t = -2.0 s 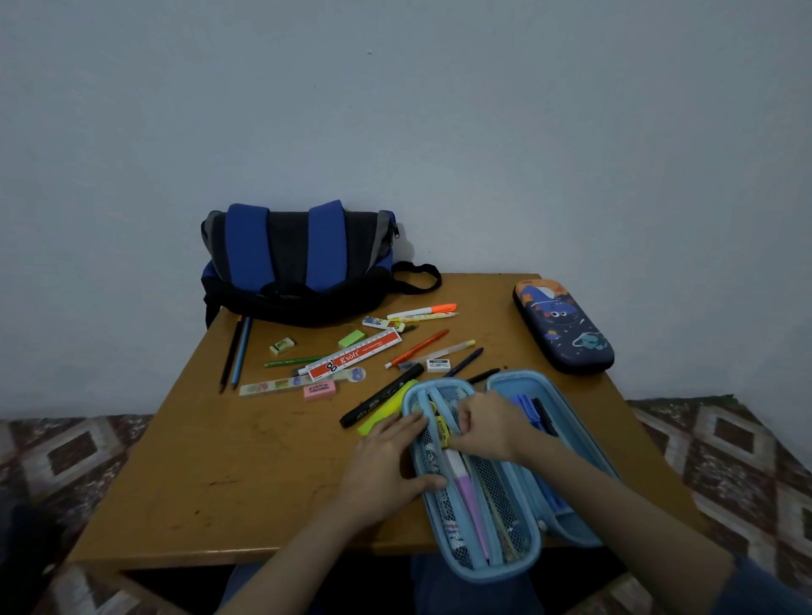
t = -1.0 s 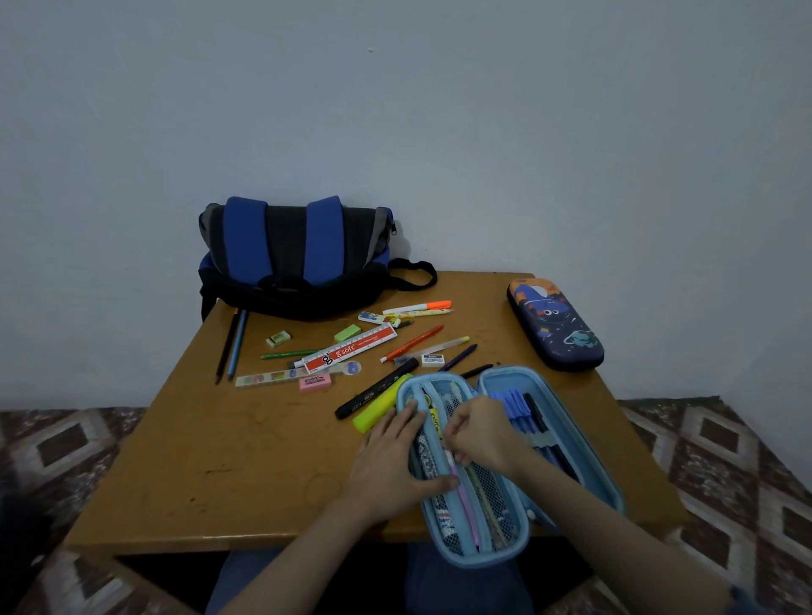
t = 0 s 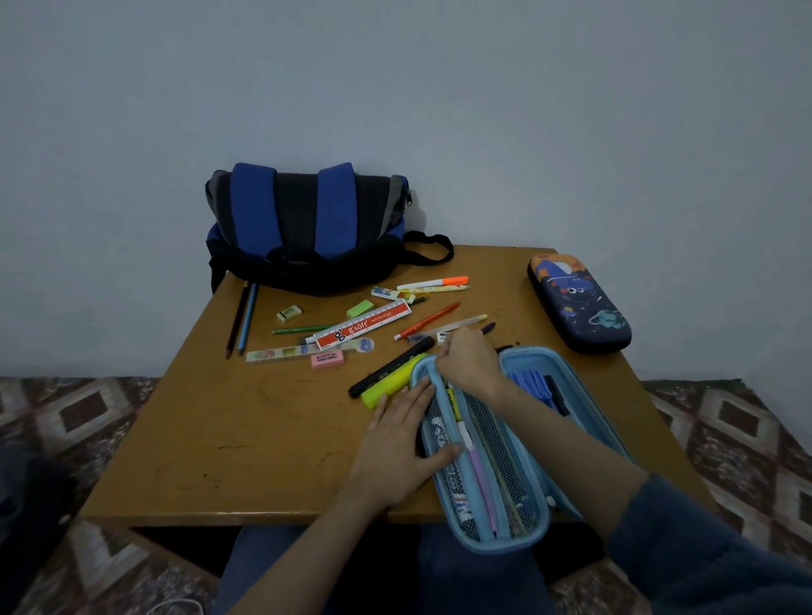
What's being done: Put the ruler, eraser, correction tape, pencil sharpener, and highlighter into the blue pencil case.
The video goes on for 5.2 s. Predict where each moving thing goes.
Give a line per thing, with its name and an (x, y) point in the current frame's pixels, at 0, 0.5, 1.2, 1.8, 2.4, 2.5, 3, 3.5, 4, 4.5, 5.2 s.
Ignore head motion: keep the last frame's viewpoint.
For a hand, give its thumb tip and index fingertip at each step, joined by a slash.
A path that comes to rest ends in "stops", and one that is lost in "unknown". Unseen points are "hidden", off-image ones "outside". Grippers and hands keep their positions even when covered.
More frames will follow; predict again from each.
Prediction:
left hand: (464, 441)/(434, 373) (464, 445)/(435, 374) (462, 443)/(435, 373) (463, 443)/(435, 374) (464, 444)/(434, 373) (463, 444)/(434, 374) (467, 446)/(433, 372) (465, 442)/(431, 371) (451, 427)/(431, 373) (453, 430)/(431, 374) (446, 428)/(428, 379)
right hand: (446, 355)/(448, 368) (446, 358)/(451, 363) (449, 360)/(451, 367) (442, 361)/(447, 366) (447, 361)/(449, 366) (445, 359)/(447, 364) (444, 360)/(447, 365) (451, 368)/(451, 371) (466, 425)/(475, 422) (494, 509)/(504, 519) (452, 389)/(444, 393)

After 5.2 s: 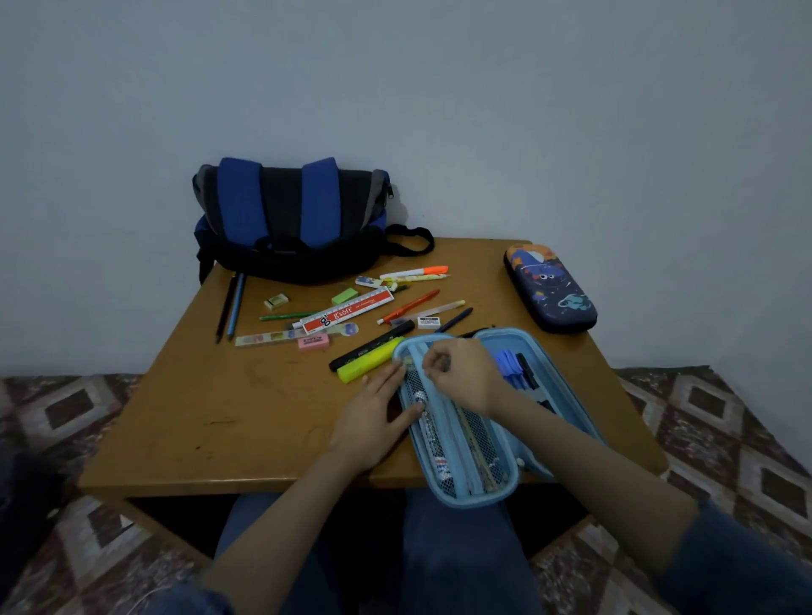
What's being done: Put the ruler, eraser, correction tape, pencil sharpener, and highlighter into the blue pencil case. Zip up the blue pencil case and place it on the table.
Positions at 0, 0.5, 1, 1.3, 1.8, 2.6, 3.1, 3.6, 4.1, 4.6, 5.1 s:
blue spaceship pencil case: (492, 415) (491, 414) (491, 414) (491, 414) (495, 414) (471, 410) (469, 400) (487, 402) (486, 402) (488, 402) (478, 405)
yellow highlighter: (369, 360) (361, 361) (358, 310) (487, 325) (553, 375) (535, 396) (510, 395) hidden hidden hidden hidden
left hand: (425, 400)/(408, 357) (316, 392)/(293, 363) (315, 393)/(293, 363) (336, 399)/(328, 380) (418, 406)/(410, 424) (392, 391)/(395, 404) (414, 338)/(400, 314) (458, 389)/(463, 372) (445, 450)/(449, 451) (433, 448)/(431, 452) (469, 490)/(471, 496)
right hand: (430, 364)/(423, 368) (379, 355)/(366, 339) (363, 320)/(364, 295) (477, 328)/(495, 332) (539, 359)/(568, 366) (526, 391)/(560, 384) (505, 368)/(525, 383) (510, 374)/(520, 386) (500, 365)/(516, 355) (474, 368)/(500, 376) (463, 372)/(492, 378)

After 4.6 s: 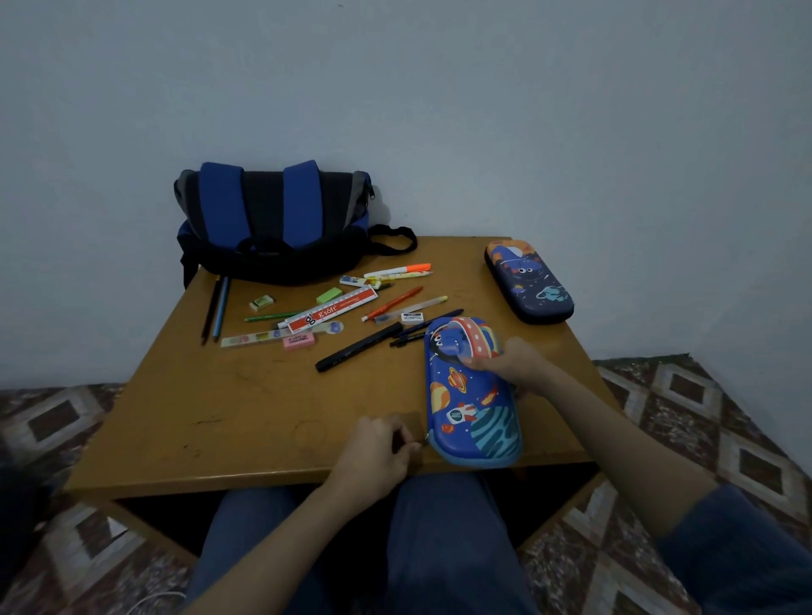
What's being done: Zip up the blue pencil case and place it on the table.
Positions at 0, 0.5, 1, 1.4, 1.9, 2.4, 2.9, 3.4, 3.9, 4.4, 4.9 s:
blue spaceship pencil case: (471, 392) (461, 395) (380, 370) (382, 368) (399, 383) (403, 380) (420, 331) (416, 326) (411, 322) (384, 376) (434, 330)
left hand: (417, 436)/(415, 440) (452, 475)/(454, 480) (272, 389)/(270, 396) (277, 401)/(277, 401) (362, 414)/(367, 413) (336, 387)/(336, 392) (347, 323)/(349, 327) (317, 330)/(321, 330) (368, 356)/(370, 359) (363, 343)/(373, 361) (380, 330)/(374, 321)
right hand: (455, 358)/(482, 366) (445, 363)/(474, 369) (436, 388)/(416, 319) (393, 398)/(390, 321) (378, 375)/(431, 386) (389, 367)/(399, 388) (429, 308)/(413, 324) (428, 322)/(435, 323) (411, 320)/(425, 327) (392, 348)/(390, 362) (461, 345)/(463, 351)

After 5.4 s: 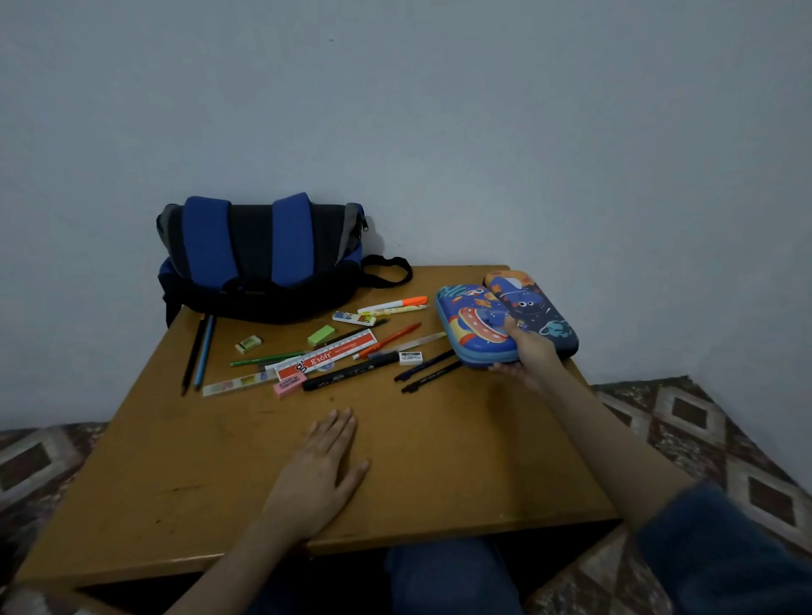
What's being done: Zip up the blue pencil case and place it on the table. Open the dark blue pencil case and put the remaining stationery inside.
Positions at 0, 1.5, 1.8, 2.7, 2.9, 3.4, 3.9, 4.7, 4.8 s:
blue spaceship pencil case: (478, 326) (458, 313) stops
dark blue dinosaur pencil case: (535, 311) (535, 311) (527, 311) (534, 330) (537, 321) (352, 326) (358, 351) (394, 351) (377, 369)
left hand: (367, 468)/(355, 400) (368, 462)/(353, 399) (373, 449)/(356, 399) (371, 450)/(356, 402) (370, 450)/(357, 403) (357, 348)/(347, 337) (317, 401)/(321, 397) (282, 395)/(293, 395) (264, 382)/(273, 385)
right hand: (500, 317)/(503, 331) (497, 341)/(509, 347) (523, 340)/(551, 321) (507, 352)/(566, 336) (512, 347)/(576, 332) (340, 385)/(397, 332) (377, 344)/(372, 340) (409, 340)/(405, 345) (400, 352)/(390, 354)

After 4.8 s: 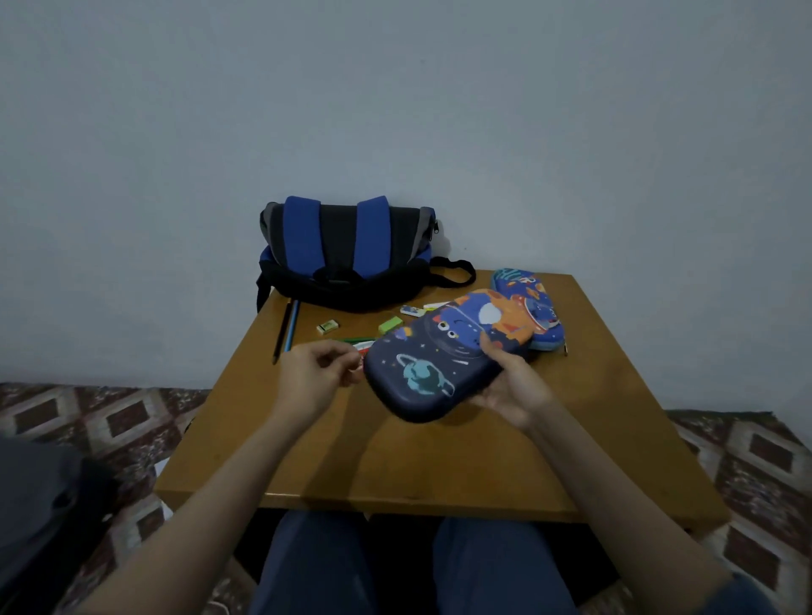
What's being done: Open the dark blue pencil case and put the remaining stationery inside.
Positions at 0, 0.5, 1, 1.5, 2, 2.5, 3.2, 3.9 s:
dark blue dinosaur pencil case: (449, 353) (462, 364) (501, 344) (495, 377) (451, 447) (430, 447) (403, 473) (429, 453)
left hand: (351, 354)/(358, 357) (362, 315)/(357, 326) (419, 376)/(423, 375) (407, 392)/(411, 393) (497, 450)/(436, 391) (400, 399)/(372, 385) (333, 420)/(333, 398) (346, 413)/(338, 396)
right hand: (471, 339)/(459, 342) (520, 329)/(478, 352) (504, 328)/(509, 339) (512, 354)/(497, 345) (470, 375)/(451, 400) (456, 402)/(448, 405) (481, 448)/(496, 427) (513, 376)/(502, 362)

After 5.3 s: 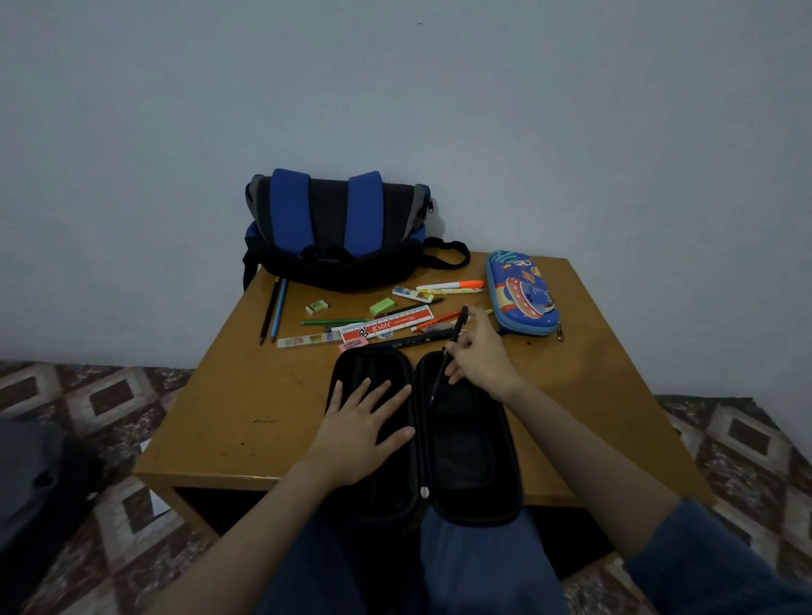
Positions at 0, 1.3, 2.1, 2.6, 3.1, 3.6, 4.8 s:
black pen: (448, 355) (436, 371) (432, 393) hidden hidden hidden hidden
dark purple-blue pen: (489, 341) (489, 341) (489, 341) (467, 339) (474, 298) (462, 344) (440, 369)
right hand: (447, 343)/(454, 306) (435, 364)/(439, 327) (424, 399)/(428, 359) (478, 345)/(463, 333) (473, 300)/(473, 291) (467, 330)/(472, 290) (445, 362)/(438, 329)

